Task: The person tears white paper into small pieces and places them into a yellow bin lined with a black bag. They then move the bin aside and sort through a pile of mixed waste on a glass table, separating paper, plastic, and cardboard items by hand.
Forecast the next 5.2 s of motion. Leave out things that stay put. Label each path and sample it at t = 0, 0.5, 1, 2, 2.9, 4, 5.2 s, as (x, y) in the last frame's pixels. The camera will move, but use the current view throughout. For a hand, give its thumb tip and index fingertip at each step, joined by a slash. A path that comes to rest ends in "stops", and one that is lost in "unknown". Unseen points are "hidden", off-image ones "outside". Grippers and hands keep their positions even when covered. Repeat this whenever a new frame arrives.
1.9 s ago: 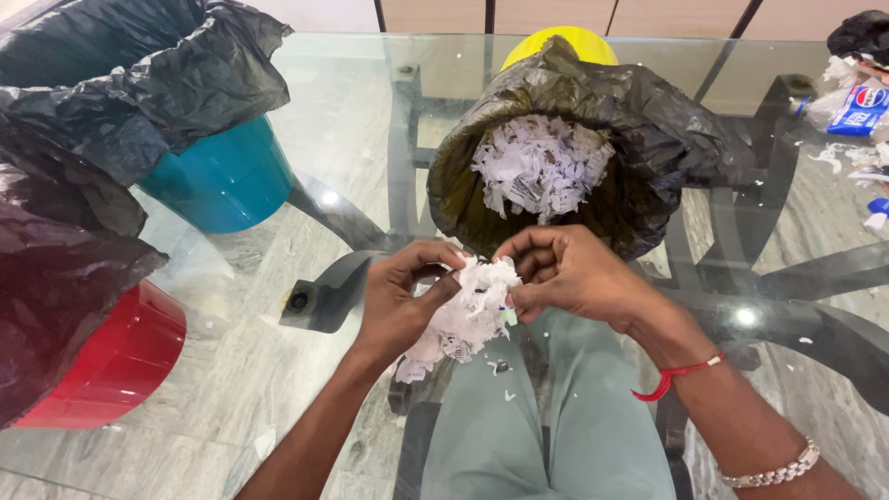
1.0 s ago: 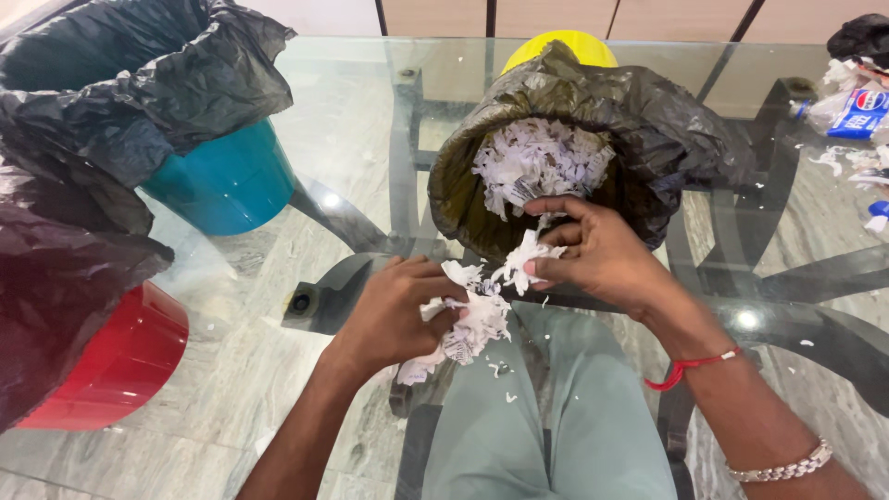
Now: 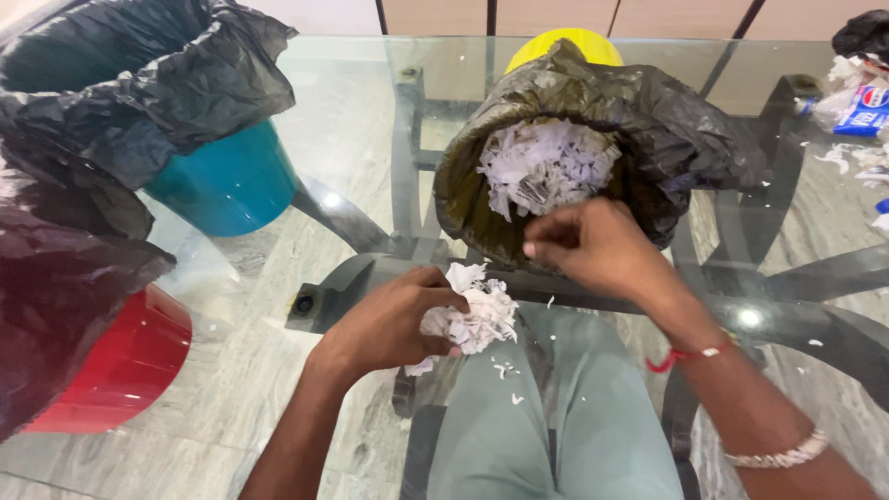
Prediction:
clump of torn white paper: (472, 314) (456, 317) (439, 326) (405, 346) (401, 369) (417, 349) (418, 364)
left hand: (455, 357)/(466, 312) (441, 314)/(447, 290) (416, 308)/(420, 289) (428, 371)/(449, 308) (413, 315)/(383, 289) (442, 276)/(429, 273) (468, 304)/(440, 230)
right hand: (533, 255)/(535, 236) (518, 340)/(527, 313) (506, 321)/(487, 302) (520, 291)/(532, 270) (528, 336)/(527, 303) (540, 224)/(554, 159) (472, 295)/(457, 295)

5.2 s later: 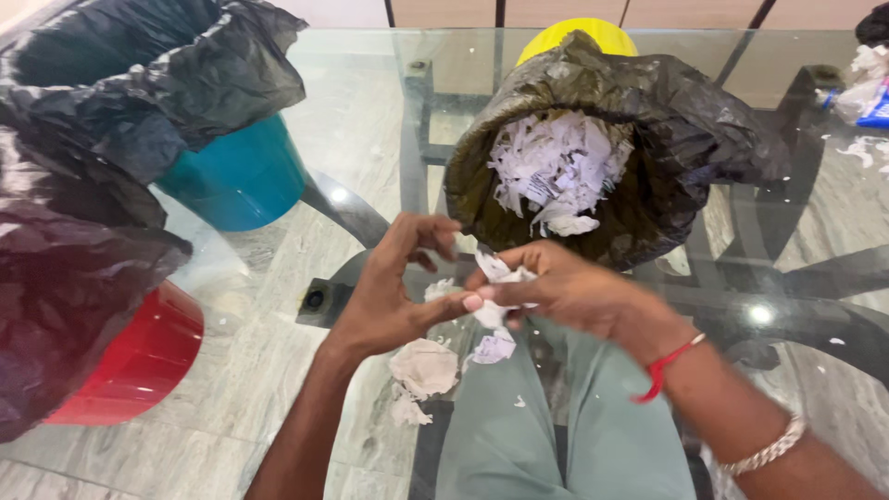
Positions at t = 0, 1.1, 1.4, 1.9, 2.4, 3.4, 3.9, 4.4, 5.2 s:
clump of torn white paper: (431, 361) (433, 324) (446, 316) (432, 339) (399, 404) (471, 379) (481, 368) (495, 337) (560, 215)
left hand: (483, 302)/(455, 228) (438, 328)/(435, 307) (444, 324)/(445, 302) (425, 350)/(435, 323) (425, 431)/(410, 356) (467, 417)/(444, 329) (435, 383)/(418, 326) (435, 383)/(427, 343) (468, 367)/(485, 364)
right hand: (485, 293)/(470, 293) (494, 363)/(491, 344) (574, 290)/(566, 279) (537, 316)/(530, 304) (500, 368)/(470, 341) (508, 435)/(475, 329) (511, 409)/(439, 360) (529, 364)/(494, 338) (566, 249)/(550, 211)

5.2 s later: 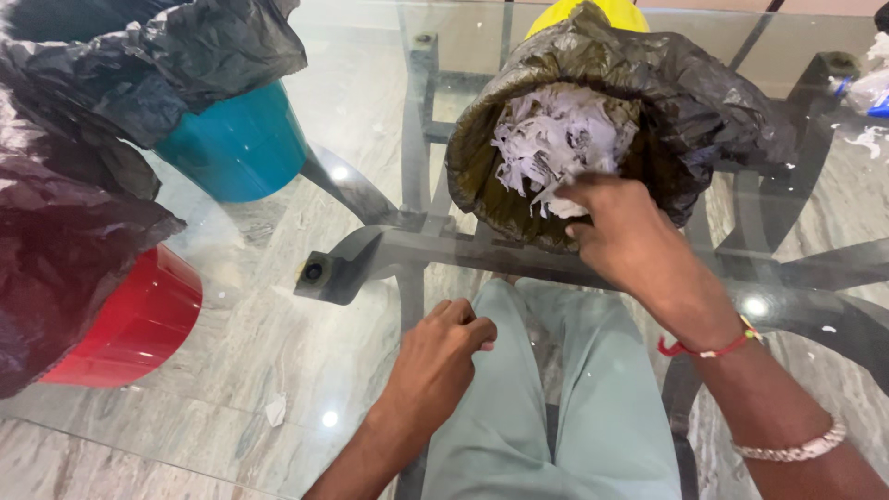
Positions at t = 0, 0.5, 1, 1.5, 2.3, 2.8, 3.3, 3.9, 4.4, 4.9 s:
yellow bin with black liner: (594, 122) (594, 122) (597, 123) (605, 124) (631, 95) (622, 83) (660, 118) (628, 153) (605, 140) (608, 31)
left hand: (466, 346)/(483, 344) (480, 240)/(471, 244) (493, 149)/(460, 114) (481, 149)/(472, 108) (484, 111)/(498, 67) (454, 72)/(463, 58) (474, 89)/(491, 76) (454, 88)/(452, 41) (452, 33)/(417, 35) (415, 11)/(404, 22)
right hand: (571, 232)/(556, 193) (533, 350)/(553, 333) (502, 303)/(492, 285) (472, 334)/(467, 331) (617, 194)/(598, 166) (609, 123)/(618, 96) (618, 218)/(575, 204) (745, 217)/(693, 146) (764, 136)/(745, 98) (790, 27)/outside

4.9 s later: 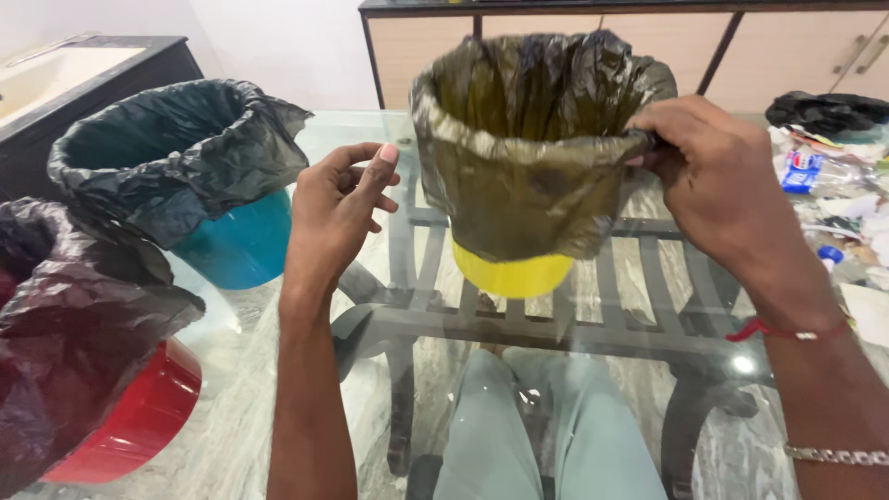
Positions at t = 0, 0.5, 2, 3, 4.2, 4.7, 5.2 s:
yellow bin with black liner: (531, 160) (412, 105) (262, 68) (398, 122) stops
left hand: (392, 153)/(385, 155) (297, 167)/(281, 158) (301, 223)/(270, 206) (480, 218)/(480, 206) (833, 365)/(867, 318) outside outside
right hand: (655, 151)/(636, 123) (495, 83)/(473, 63) (308, 70)/(306, 17) (650, 202)/(649, 208) outside outside (885, 392)/outside

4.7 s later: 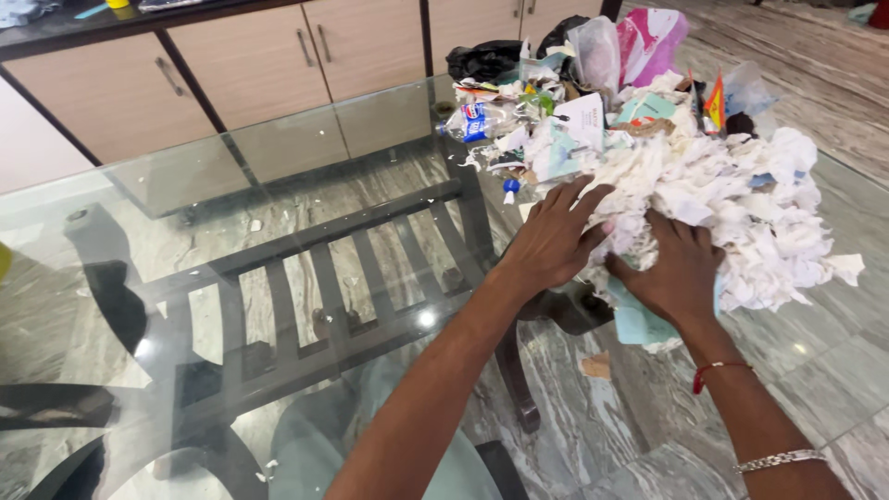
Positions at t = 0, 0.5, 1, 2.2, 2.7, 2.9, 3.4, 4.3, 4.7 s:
large bunch of white tissue: (642, 215) (618, 231) (553, 258) (303, 327) (263, 322) (261, 318) (294, 338) (251, 359) (243, 291)
teal card packaging: (646, 314) (595, 327) (579, 352) (400, 384) (397, 391) stops
yellow wire: hidden (635, 228) (635, 228) (635, 228) (635, 228) (635, 228) (560, 245) (413, 277) (411, 192)
white and teal product box: (576, 131) (576, 131) (576, 131) (576, 131) (534, 146) (523, 161) (416, 193) (318, 219) (265, 234)
corrugated cardboard strip: hidden hidden hidden hidden hidden hidden (484, 261) (403, 288) (403, 288)
small black case: hidden hidden hidden hidden hidden (587, 130) (496, 184) (472, 189) (472, 189)
clear plastic wrapper: hidden (518, 180) (468, 185) (231, 271) (211, 274) (202, 276) (181, 279) stops
left hand: (611, 229)/(610, 186) (618, 223)/(602, 191) (571, 234)/(551, 191) (296, 301)/(285, 264) (218, 286)/(192, 256) (194, 284)/(181, 239) (263, 315)/(260, 281) (372, 244)/(342, 191) (383, 272)/(369, 234)
right hand: (608, 265)/(651, 213) (559, 277)/(587, 237) (529, 309)/(545, 257) (329, 386)/(302, 298) (504, 166)/(547, 124) (501, 200)/(530, 156) (429, 223)/(438, 186) (375, 178)/(367, 187) (469, 119)/(478, 68)

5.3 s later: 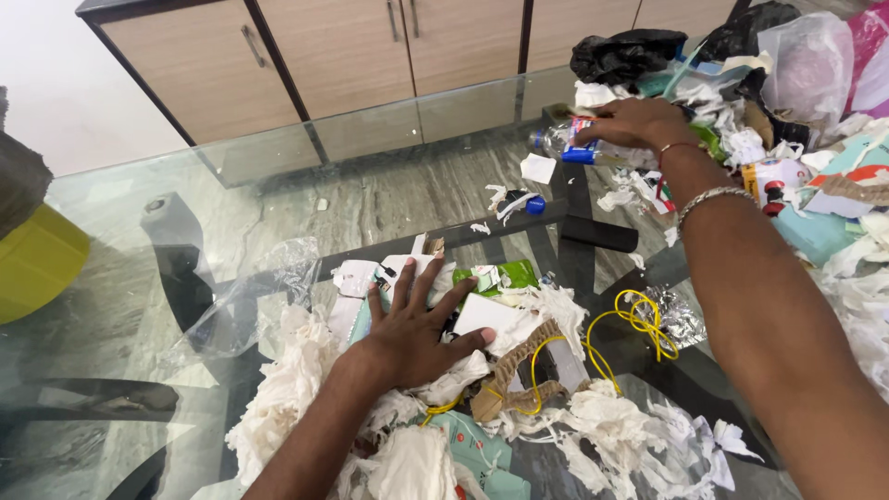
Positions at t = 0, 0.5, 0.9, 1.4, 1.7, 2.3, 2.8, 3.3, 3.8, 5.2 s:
crushed Pepsi bottle: (583, 142) (476, 207) (493, 200) (503, 235) (498, 238) (461, 249) (461, 282) (445, 290) stops
orange snack wrapper: (592, 122) (551, 150) (544, 155) (544, 155) (544, 155) (489, 159) (452, 176) stops
green wrapper: (706, 142) (706, 142) (676, 143) (639, 144) (601, 151) (494, 213) (502, 256) stops
brown cardboard piece: hidden hidden hidden hidden hidden hidden (679, 145) (531, 172) (509, 188) (468, 185)
left hand: (492, 339)/(468, 279) (490, 335)/(470, 275) (498, 318)/(465, 244) (530, 199)/(495, 147) (511, 216)/(495, 189) (480, 185)/(457, 145) (512, 232)/(481, 205) (494, 238)/(459, 227) (437, 173)/(419, 134) (408, 138)/(385, 102)
right hand: (576, 146)/(600, 111) (470, 194)/(500, 188) (596, 138)/(630, 91) (607, 180)/(628, 130) (572, 181)/(595, 139) (474, 233)/(478, 202) (610, 194)/(625, 146) (508, 204)/(503, 179) (623, 144)/(633, 140) (474, 152)/(472, 142)

